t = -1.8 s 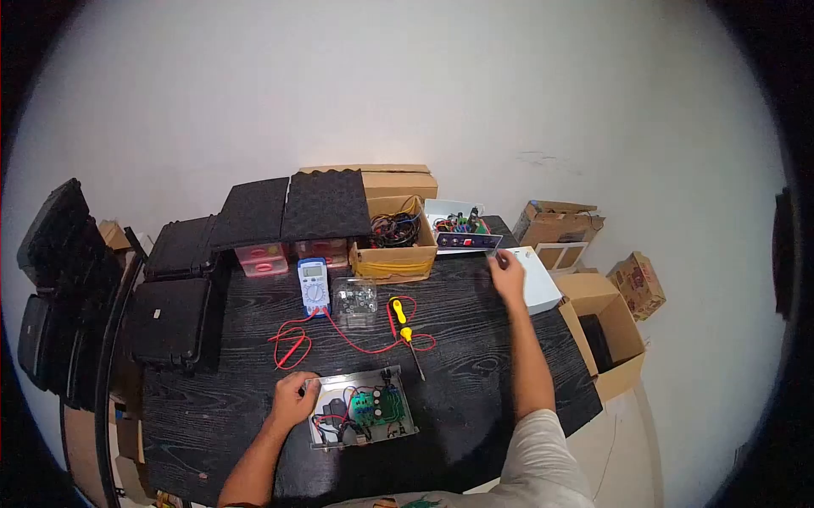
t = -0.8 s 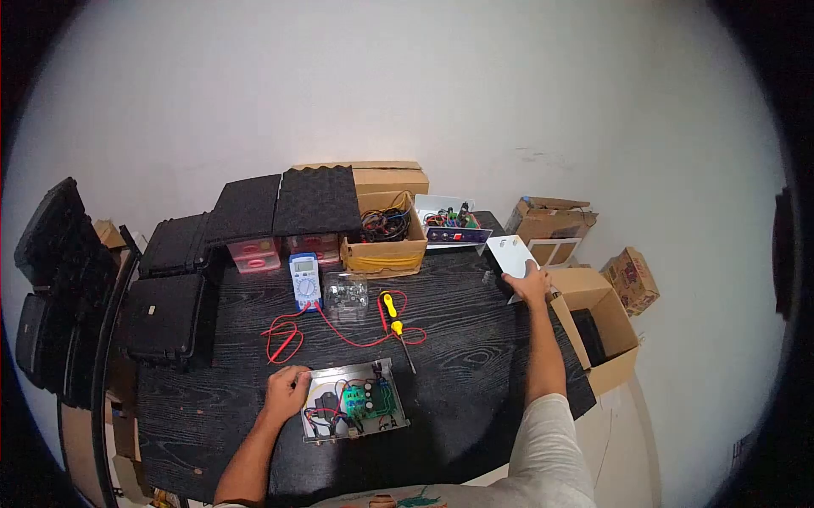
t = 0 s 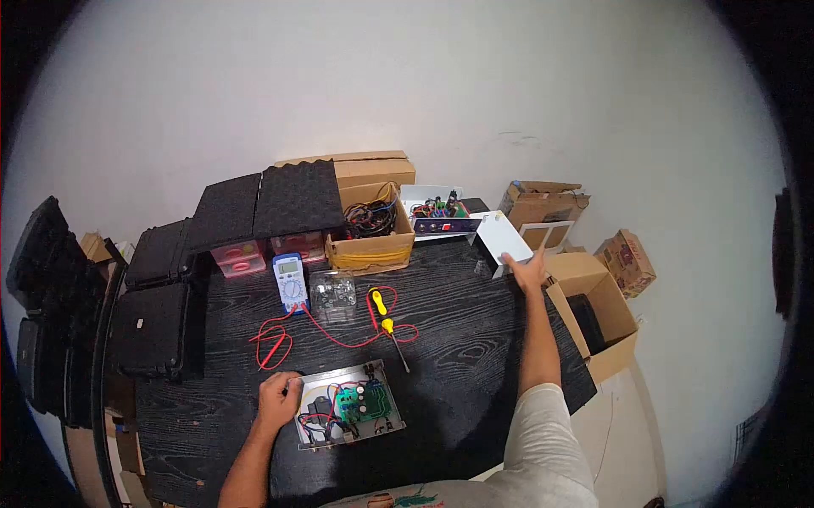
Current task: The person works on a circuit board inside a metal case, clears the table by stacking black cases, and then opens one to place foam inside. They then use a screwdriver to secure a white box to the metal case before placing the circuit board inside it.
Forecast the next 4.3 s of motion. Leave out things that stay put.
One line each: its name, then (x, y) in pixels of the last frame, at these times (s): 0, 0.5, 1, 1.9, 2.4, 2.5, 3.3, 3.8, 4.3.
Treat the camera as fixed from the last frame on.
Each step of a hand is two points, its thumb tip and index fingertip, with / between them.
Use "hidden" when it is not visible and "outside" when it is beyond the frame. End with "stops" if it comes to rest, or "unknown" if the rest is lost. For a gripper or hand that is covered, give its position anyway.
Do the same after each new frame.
left hand: (297, 381)/(298, 379) (297, 380)/(298, 378) (297, 380)/(299, 379) (298, 386)/(295, 374) (310, 430)/(307, 404) (314, 429)/(312, 402) (314, 420)/(305, 398) (313, 426)/(308, 401) (308, 408)/(307, 401)
right hand: (502, 256)/(544, 245) (492, 271)/(536, 251) (483, 262)/(529, 242) (347, 395)/(338, 368) (333, 424)/(325, 408) (333, 421)/(324, 409) (329, 410)/(328, 407) (319, 414)/(320, 407) (313, 400)/(311, 392)

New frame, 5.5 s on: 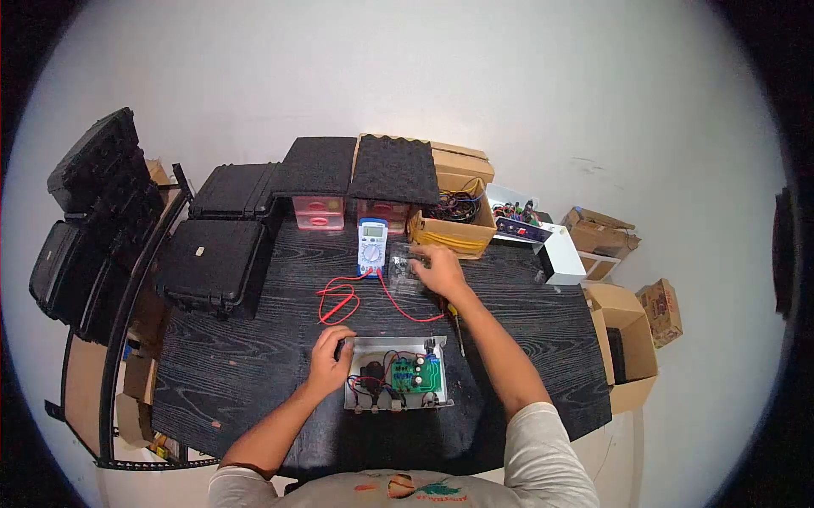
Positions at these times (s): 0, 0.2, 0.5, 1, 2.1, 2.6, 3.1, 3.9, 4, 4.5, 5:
open metal chassis with green circuit board: (397, 375) (397, 375) (399, 376) (422, 361) (569, 238) (568, 234) (567, 245) stops
black hard case: (59, 268) (59, 268) (59, 268) (59, 268) (59, 268) (59, 268) (59, 268) (61, 267) (64, 268) (58, 265) (97, 327)
left hand: (350, 344)/(352, 334) (350, 340)/(353, 333) (352, 338)/(356, 336) (350, 344)/(342, 319) (368, 357)/(362, 333) (369, 357)/(362, 334) (366, 359)/(359, 338) (33, 298)/(46, 303) (32, 289)/(44, 295) (29, 278)/(38, 282) (63, 346)/(61, 347)
right hand: (412, 264)/(415, 251) (403, 354)/(390, 303) (424, 414)/(389, 351) (445, 406)/(424, 339) (562, 239)/(583, 229) (562, 232)/(584, 220) (437, 342)/(436, 330) (151, 292)/(148, 283) (121, 279)/(117, 258) (69, 270)/(98, 245) (126, 340)/(159, 300)

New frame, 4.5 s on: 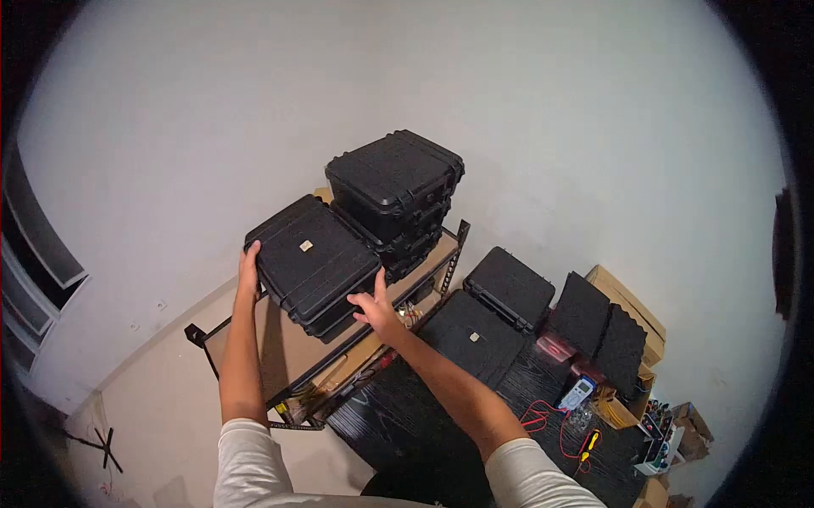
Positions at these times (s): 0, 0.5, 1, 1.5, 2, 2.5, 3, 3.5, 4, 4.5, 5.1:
black hard case: (312, 255) (363, 364) (388, 411) (415, 436) (497, 475) (528, 477) (537, 474) (537, 474) (563, 477) (562, 454) (556, 450)
black egg-crate foam sheet: hidden hidden hidden hidden hidden hidden hidden hidden (631, 505) (631, 505) (600, 487)
left hand: (256, 239)/(261, 239) (301, 354)/(286, 341) (342, 409)/(324, 394) (370, 437)/(356, 412) (454, 499)/(449, 461) (487, 507)/(491, 464) (479, 493)/(512, 475) (482, 506)/(511, 478) (585, 448)/(589, 429) (594, 393)/(593, 367) (557, 415)/(554, 395)
right hand: (349, 295)/(378, 273) (416, 411)/(440, 375) (435, 436)/(456, 412) (462, 451)/(481, 426) (534, 487)/(550, 468) (564, 486)/(575, 474) outside/(546, 496) outside/(540, 499) (614, 483)/(628, 472) (565, 487)/(587, 462) (538, 507)/(546, 482)

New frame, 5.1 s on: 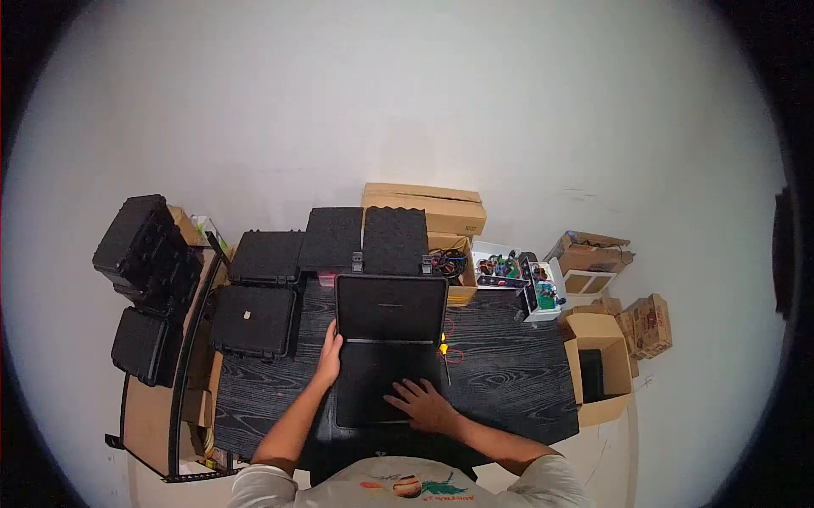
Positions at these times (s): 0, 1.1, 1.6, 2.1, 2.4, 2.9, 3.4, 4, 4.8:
black egg-crate foam sheet: (387, 384) (403, 208) (392, 232) stops
red and black cable bundle: hidden hidden hidden hidden (384, 363) (389, 365) (396, 365) (506, 295) (504, 235)
left hand: (339, 335)/(335, 320) (331, 361)/(339, 341) (329, 361)/(339, 343) (359, 368)/(350, 353) (363, 383)/(354, 361) stops
right hand: (410, 422)/(385, 397) (441, 223)/(431, 210) (424, 237)/(417, 230) (423, 309)/(421, 303) (404, 374)/(403, 361) (400, 379)/(405, 366) (409, 377)/(409, 364) (504, 300)/(501, 297) (501, 246)/(497, 252)

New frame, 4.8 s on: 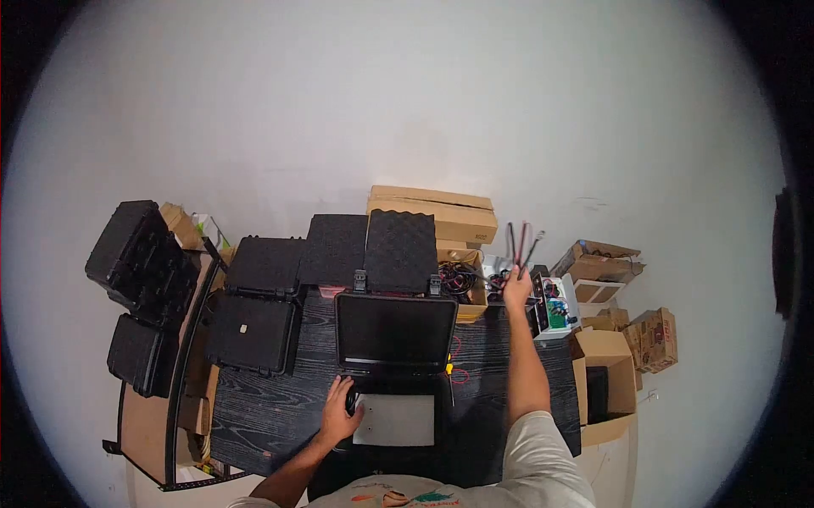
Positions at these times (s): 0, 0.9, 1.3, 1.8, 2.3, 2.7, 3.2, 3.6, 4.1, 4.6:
red and black cable bundle: (519, 254) (465, 288) (463, 287) (463, 287) (463, 287) (463, 287) hidden hidden hidden hidden
coiled black power cord: hidden hidden (401, 390) (418, 406) (531, 349) (494, 250) (459, 268) (457, 271) (463, 279) (463, 279)
short thin black cable: hidden hidden hidden hidden hidden hidden hidden (329, 417) (355, 427) (416, 418)
left hand: (359, 406)/(350, 381) (356, 408)/(346, 386) (364, 404)/(358, 383) (383, 413)/(372, 382) (375, 423)/(372, 393) (366, 424)/(361, 401) (352, 426)/(346, 408) (347, 432)/(340, 420) (358, 430)/(355, 421) (386, 426)/(385, 406)
right hand: (515, 264)/(511, 270) (476, 299)/(488, 285) (421, 388)/(423, 369) (433, 385)/(410, 382) (549, 317)/(514, 325) (503, 230)/(494, 234) (460, 282)/(453, 273) (462, 286)/(456, 261) (423, 388)/(417, 375) (424, 394)/(415, 386)

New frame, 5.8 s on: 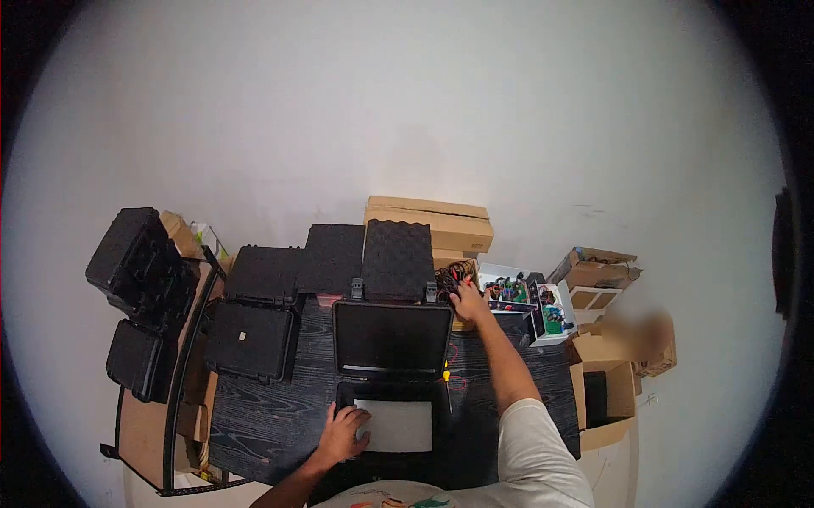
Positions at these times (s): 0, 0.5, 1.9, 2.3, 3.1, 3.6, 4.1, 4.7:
white metal box: (394, 425) (394, 425) (452, 402) (495, 419) (495, 430) stops
flat black foam sheet: hidden hidden (394, 424) (394, 424) (397, 425) (379, 406) (540, 378) (622, 388)
left hand: (367, 437)/(368, 416) (356, 424)/(350, 402) (361, 433)/(349, 406) (364, 433)/(348, 405) (354, 431)/(349, 398) (380, 452)/(371, 419) (374, 438)/(375, 411) (370, 433)/(356, 406)
right hand: (449, 294)/(456, 286) (463, 326)/(461, 319) (473, 389)/(473, 366) (484, 410)/(484, 392) (461, 415)/(462, 398) (369, 425)/(378, 387) (545, 394)/(574, 351) (612, 389)/(616, 368)

